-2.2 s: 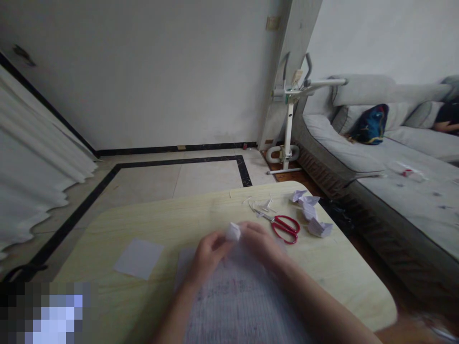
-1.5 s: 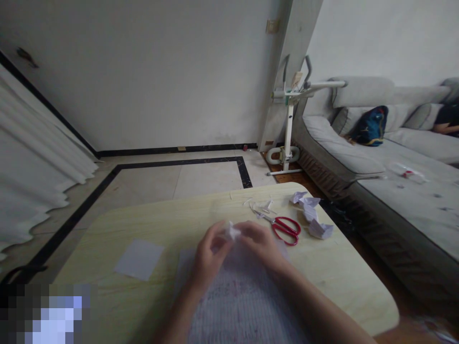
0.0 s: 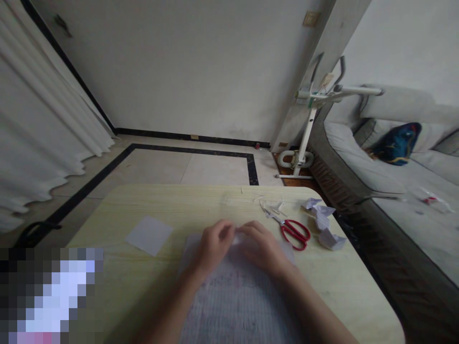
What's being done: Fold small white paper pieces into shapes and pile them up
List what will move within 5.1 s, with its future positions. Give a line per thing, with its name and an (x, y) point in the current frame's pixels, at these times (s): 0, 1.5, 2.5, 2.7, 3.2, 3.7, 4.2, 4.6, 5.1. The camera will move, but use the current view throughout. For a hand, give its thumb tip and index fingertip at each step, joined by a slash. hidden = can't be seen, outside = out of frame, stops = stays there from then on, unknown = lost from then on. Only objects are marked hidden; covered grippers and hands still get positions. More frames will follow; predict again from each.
small folded white paper: (237, 236) (237, 237) (244, 231) (244, 232) (245, 228) (243, 230) (243, 232) (243, 232) (245, 228)
left hand: (234, 228)/(237, 232) (229, 240)/(242, 229) (240, 231)/(244, 226) (239, 231)/(242, 227) (237, 228)/(239, 236) (238, 231)/(239, 236) (235, 234)/(237, 238) (235, 235)/(236, 240) (238, 233)/(237, 229)
right hand: (244, 249)/(235, 233) (246, 249)/(239, 232) (244, 237)/(243, 233) (241, 238)/(243, 234) (245, 231)/(243, 234) (244, 236)/(241, 236) (244, 236)/(243, 236) (245, 238)/(243, 236) (245, 232)/(243, 233)

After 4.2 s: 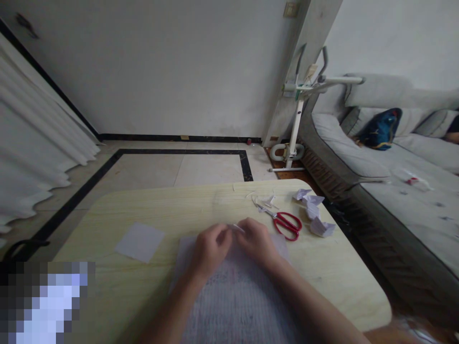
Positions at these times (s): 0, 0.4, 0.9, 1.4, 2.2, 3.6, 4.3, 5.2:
small folded white paper: (237, 228) (237, 229) (238, 225) (232, 223) (234, 230) (235, 228) (237, 233) (236, 241)
left hand: (229, 232)/(232, 235) (229, 232)/(231, 238) (231, 230)/(230, 227) (230, 227)/(229, 231) (236, 238)/(232, 248) (233, 233)/(230, 247) (234, 236)/(229, 250) (232, 232)/(229, 245)
right hand: (239, 233)/(237, 233) (240, 234)/(238, 233) (238, 229)/(237, 230) (239, 223)/(238, 231) (240, 225)/(242, 231) (243, 223)/(243, 227) (242, 224)/(247, 232) (239, 232)/(246, 241)

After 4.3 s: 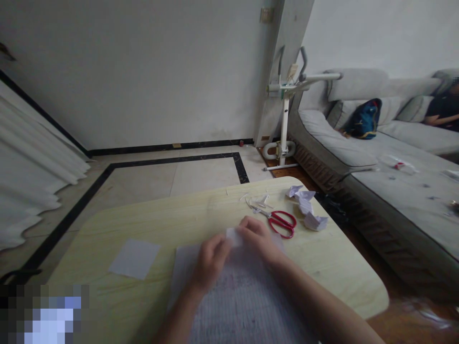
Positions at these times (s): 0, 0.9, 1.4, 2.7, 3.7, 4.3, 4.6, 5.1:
left hand: (231, 241)/(227, 256) (228, 237)/(227, 250) (230, 237)/(230, 247) (227, 234)/(228, 237) (224, 240)/(229, 232) (232, 236)/(233, 236) (231, 235)/(231, 229) (226, 234)/(226, 225)
right hand: (238, 227)/(243, 235) (235, 236)/(243, 245) (235, 233)/(244, 244) (230, 241)/(228, 249) (236, 229)/(242, 243) (236, 227)/(241, 235) (236, 226)/(239, 231) (228, 244)/(225, 229)

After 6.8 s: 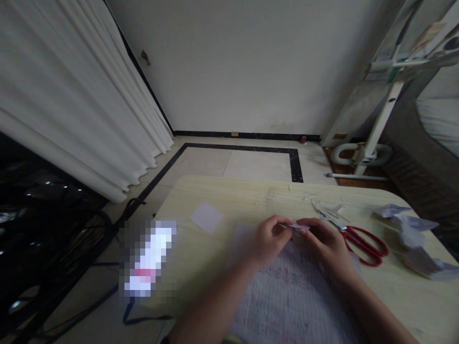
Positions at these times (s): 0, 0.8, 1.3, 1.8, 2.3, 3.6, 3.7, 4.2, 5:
left hand: (291, 230)/(293, 225) (255, 218)/(259, 205) (149, 236)/(157, 226) (151, 234)/(160, 224) (145, 238)/(154, 227) (116, 253)/(130, 240) (121, 250)/(131, 239) (128, 248)/(130, 252) (121, 262)/(137, 246)

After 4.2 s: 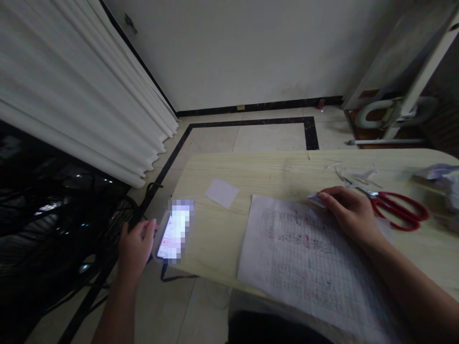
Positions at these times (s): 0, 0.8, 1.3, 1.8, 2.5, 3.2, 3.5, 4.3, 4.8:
left hand: (154, 223)/(157, 227) (151, 235)/(162, 222) (158, 229)/(163, 225) (157, 232)/(166, 226) (159, 232)/(168, 227) (161, 232)/(169, 228) (162, 232)/(169, 228) (162, 231)/(169, 226) (187, 221)/(196, 216)

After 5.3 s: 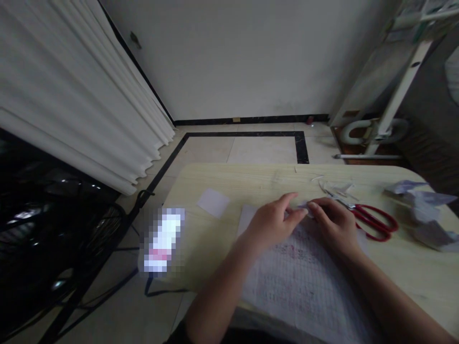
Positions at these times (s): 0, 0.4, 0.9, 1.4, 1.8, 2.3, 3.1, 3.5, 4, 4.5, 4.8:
small folded white paper: (303, 207) (308, 207) (298, 205) (298, 207) (296, 201) (297, 201) (303, 202) (301, 202) (299, 200) (296, 207) (295, 208)
left hand: (306, 213)/(301, 195) (307, 205)/(307, 203) (293, 203)/(290, 202) (296, 205)/(294, 205) (292, 202)/(286, 193) (294, 204)/(292, 200) (295, 203)/(295, 202) (293, 202)/(293, 205) (290, 199)/(293, 202) (292, 202)/(292, 202) (292, 204)/(292, 205)
right hand: (311, 205)/(310, 208) (311, 202)/(309, 206) (304, 205)/(302, 205) (305, 206)/(303, 211) (302, 206)/(301, 201) (305, 204)/(300, 203) (311, 200)/(305, 200) (309, 201)/(301, 199) (309, 204)/(303, 200) (306, 207)/(301, 209) (305, 208)/(301, 210)

